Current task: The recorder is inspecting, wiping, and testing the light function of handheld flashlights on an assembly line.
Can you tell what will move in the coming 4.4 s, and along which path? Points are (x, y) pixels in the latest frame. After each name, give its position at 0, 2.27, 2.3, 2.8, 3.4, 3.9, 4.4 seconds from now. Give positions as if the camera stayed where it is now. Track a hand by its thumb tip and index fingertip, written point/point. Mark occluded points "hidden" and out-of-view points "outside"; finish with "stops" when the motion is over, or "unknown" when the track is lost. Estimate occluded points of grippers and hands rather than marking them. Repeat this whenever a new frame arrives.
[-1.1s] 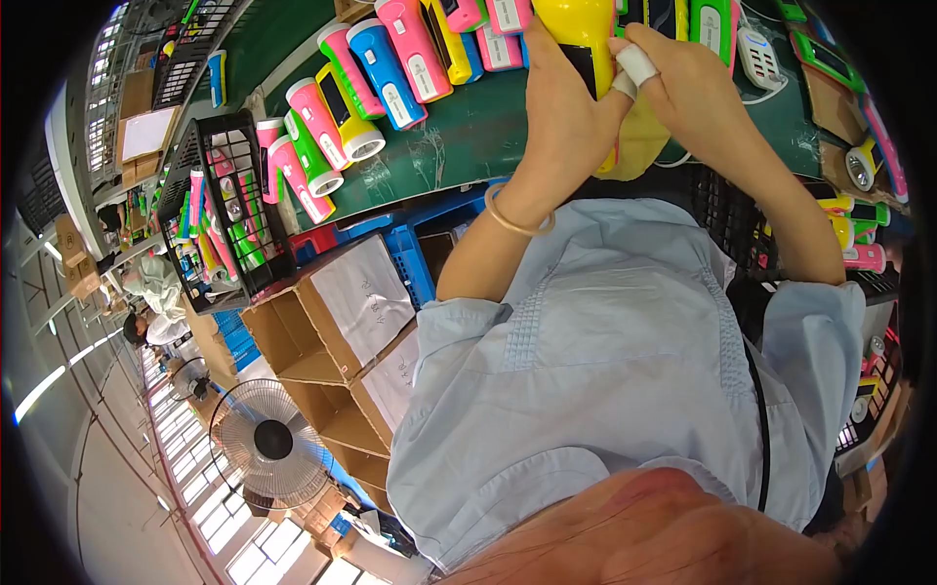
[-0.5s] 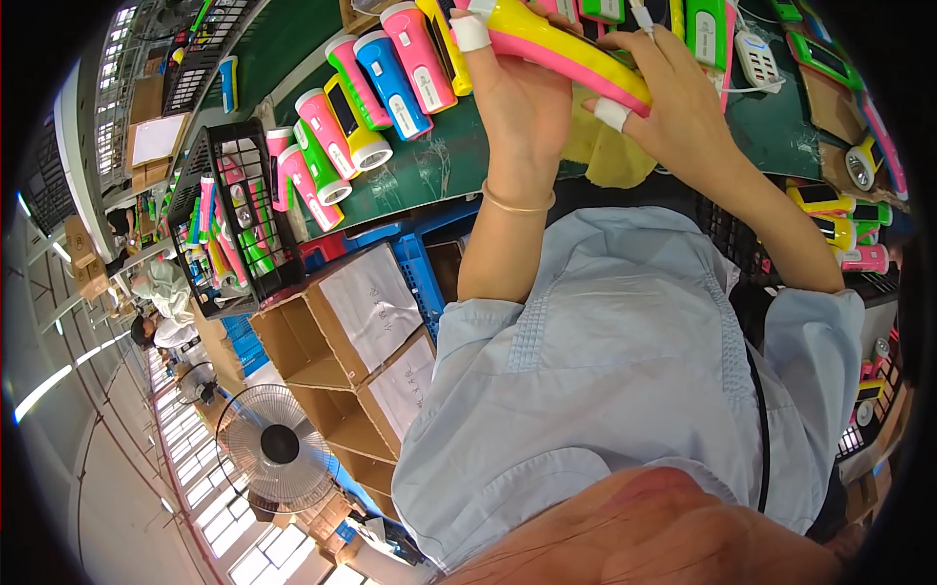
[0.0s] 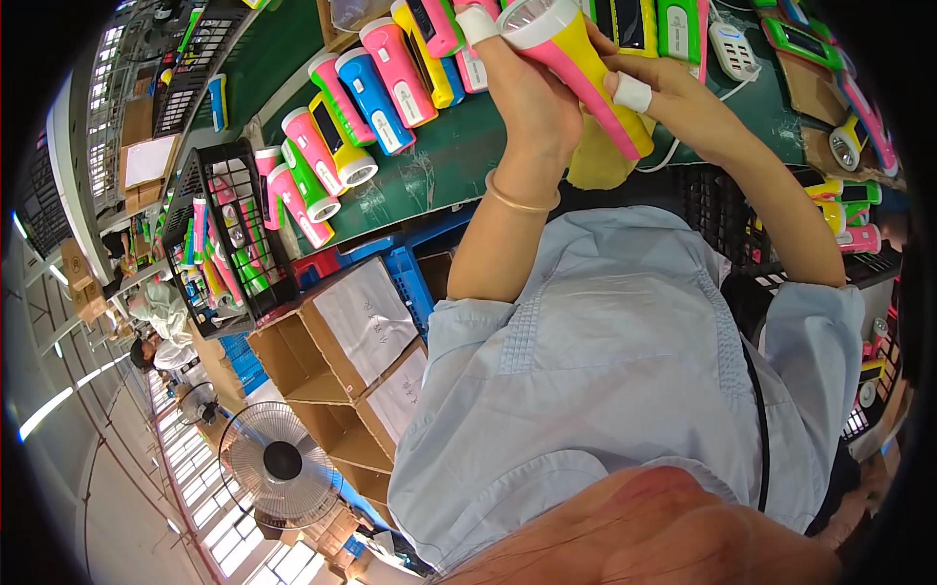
green and pink flashlight: hidden outside outside (573, 124) (558, 90) (538, 78) (519, 66)
white charging cable: (662, 161) (655, 164) (656, 164) (688, 110) (668, 154) (660, 155) (625, 180)
left hand: (475, 9)/outside (430, 13)/(406, 7) (419, 14)/(420, 4) (597, 140)/(577, 83) (532, 28)/(567, 32) (508, 12)/(380, 8) (502, 31)/(527, 25)
right hand: (598, 81)/(584, 72) (617, 78)/(592, 73) (612, 72)/(588, 65) (585, 151)/(572, 105) (667, 86)/(644, 75) (644, 50)/(626, 37) (581, 90)/(553, 76)

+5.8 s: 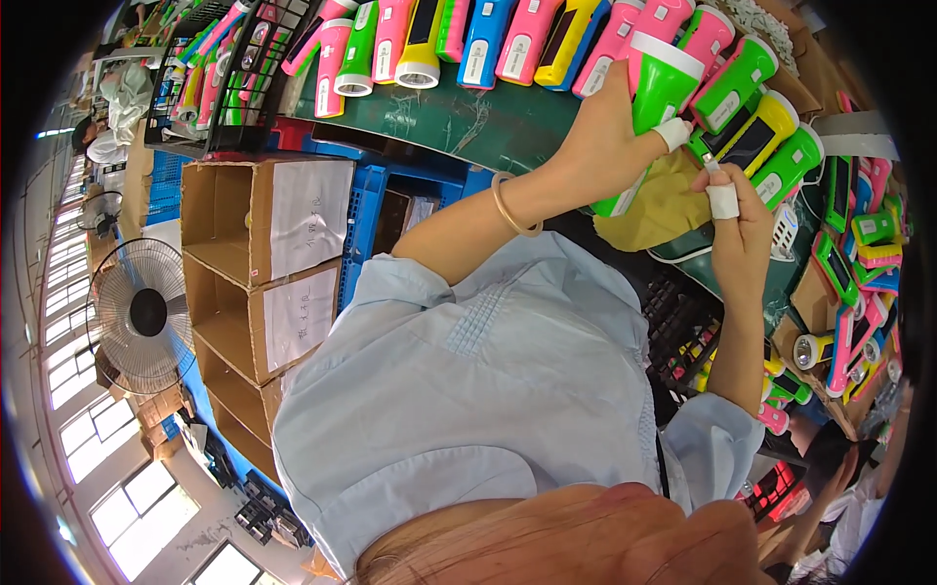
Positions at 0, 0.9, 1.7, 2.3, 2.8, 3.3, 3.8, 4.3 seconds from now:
green and pink flashlight: (644, 124) (660, 143) (603, 88) (650, 113) (650, 111) (824, 192) (879, 204) hidden
pink and blue flashlight: (656, 25) (656, 25) (656, 25) (656, 25) (656, 25) (654, 24) outside (689, 179)
left hand: (681, 136)/(649, 79) (687, 177)/(667, 102) (619, 50)/(639, 67) (620, 17)/(673, 62) (583, 12)/(672, 59) (649, 44)/(623, 11) (638, 57)/(594, 5) (673, 224)/(688, 131)
right hand: (709, 180)/(695, 186) (710, 153)/(712, 164) (695, 163)/(669, 135) (633, 128)/(638, 117) (667, 130)/(646, 119) (834, 218)/(806, 198) (879, 224)/(878, 209) (654, 213)/(670, 168)

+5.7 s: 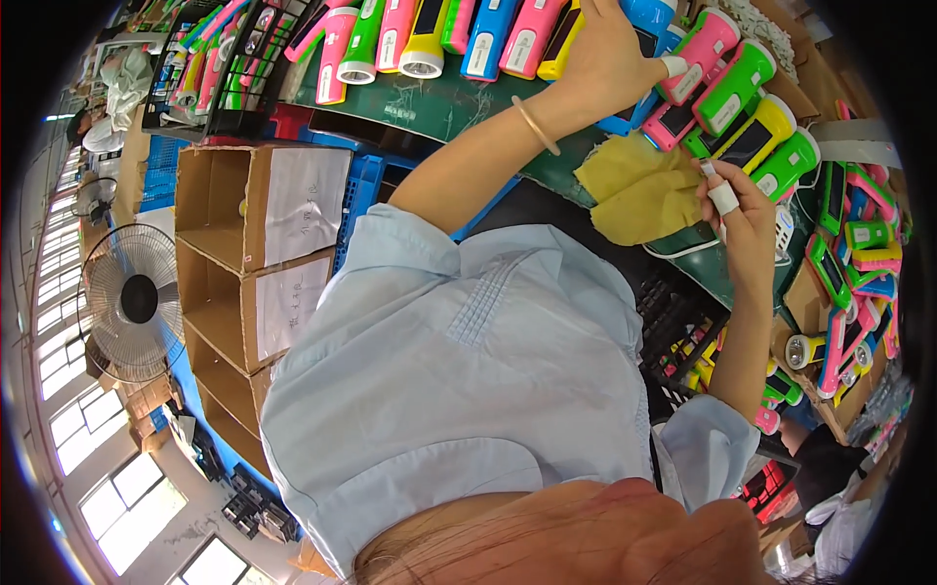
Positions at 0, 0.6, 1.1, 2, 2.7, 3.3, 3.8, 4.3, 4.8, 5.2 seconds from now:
pink and blue flashlight: (641, 58) (643, 109) (643, 96) (664, 123) (659, 122) (663, 104) (657, 89) (724, 152) hidden (876, 236)
white charging cable: (678, 252) (672, 253) (710, 227) (678, 253) (672, 252) (671, 254) (668, 255) (678, 257) stops
left hand: (669, 51)/outside (668, 65)/(673, 83) (592, 13)/(676, 48) (679, 141)/(669, 64) (686, 130)/(656, 71) (632, 41)/(658, 67) (582, 5)/(664, 31) (683, 23)/(717, 64) outside unknown
right hand: (713, 177)/(699, 158) (672, 159)/(670, 147) (605, 258)/(606, 237) (727, 160)/(710, 165) (713, 142)/(711, 127) (657, 134)/(650, 116) (657, 127)/(682, 107) (758, 157)/(711, 155) (893, 273)/(895, 276) (882, 263)/(889, 279)

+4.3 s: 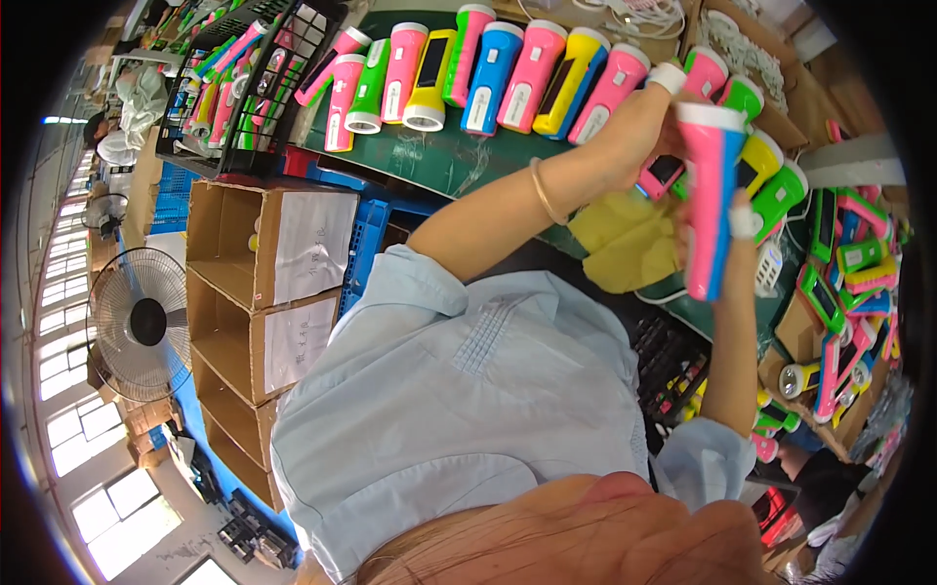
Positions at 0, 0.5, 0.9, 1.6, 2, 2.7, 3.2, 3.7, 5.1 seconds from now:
pink and blue flashlight: (710, 197) (900, 289) (871, 252) (871, 240) stops
blue and yellow flashlight: hidden outside outside (786, 262) (650, 214) (643, 191) (622, 144) (638, 188) (710, 144)
left hand: (669, 72)/(703, 109) outside outside (677, 343)/(705, 314) (676, 201)/(680, 186) (665, 159)/(675, 167) (630, 105)/(647, 110) (664, 143)/(663, 147) (797, 140)/(795, 121)
right hand: (743, 200)/(698, 200) (889, 286)/(891, 289) (877, 278)/(885, 293) (729, 274)/(779, 231) (634, 273)/(637, 246) (706, 271)/(699, 255) (682, 232)/(677, 213) (657, 257)/(655, 244) (774, 213)/(796, 189)

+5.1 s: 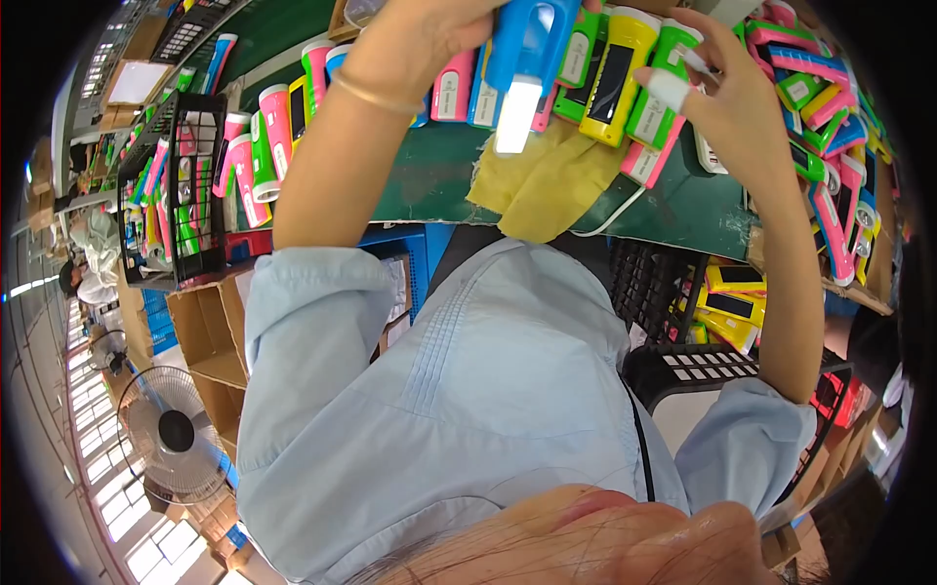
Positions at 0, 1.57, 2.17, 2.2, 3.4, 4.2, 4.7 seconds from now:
blue and yellow flashlight: (530, 44) (561, 105) (556, 135) (558, 135) (572, 113) (557, 102) (530, 90)
white charging cable: (611, 218) (670, 198) (593, 229) (589, 230) stops
left hand: outside (490, 75)/(546, 74) (547, 135)/(539, 117) (548, 136)/(537, 117) (580, 146)/(514, 73) (452, 47)/(498, 50) (397, 59)/(471, 29)
right hand: (664, 77)/(679, 40) (538, 186)/(557, 165) (608, 150)/(597, 157) (602, 150)/(592, 154) (561, 117)/(574, 117) (507, 138)/(507, 115) (519, 135)/(530, 101)

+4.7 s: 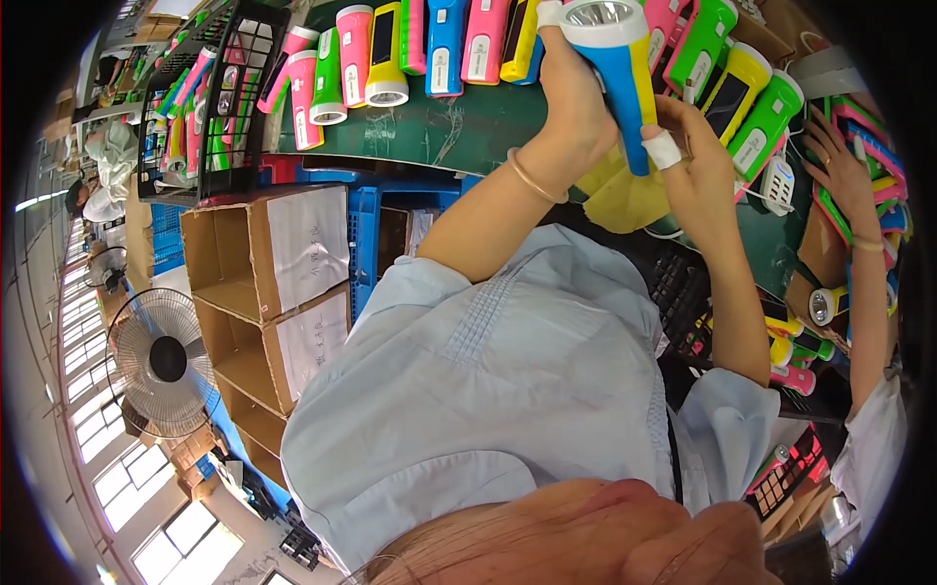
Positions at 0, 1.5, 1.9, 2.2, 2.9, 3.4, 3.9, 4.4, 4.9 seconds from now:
blue and pink flashlight: hidden hidden outside outside (650, 152) (641, 110) (635, 133) (652, 210) (641, 135)
white charging cable: (663, 235) (686, 231) (686, 231) (690, 232) (753, 208) (674, 231) (682, 230) (701, 223) (684, 229)
left hand: (539, 11)/(619, 12) outside outside outside (649, 186)/(652, 124) (663, 68)/(670, 77) (678, 131)/(660, 97) (680, 243)/(677, 191) (680, 115)/(685, 113)
right hand: (643, 128)/(654, 99) (867, 179)/(865, 166) (791, 176)/(775, 173) (752, 162)/(740, 161) (642, 170)/(661, 133) (705, 203)/(696, 191) (735, 165)/(713, 157) (690, 136)/(684, 135) (725, 170)/(722, 160)

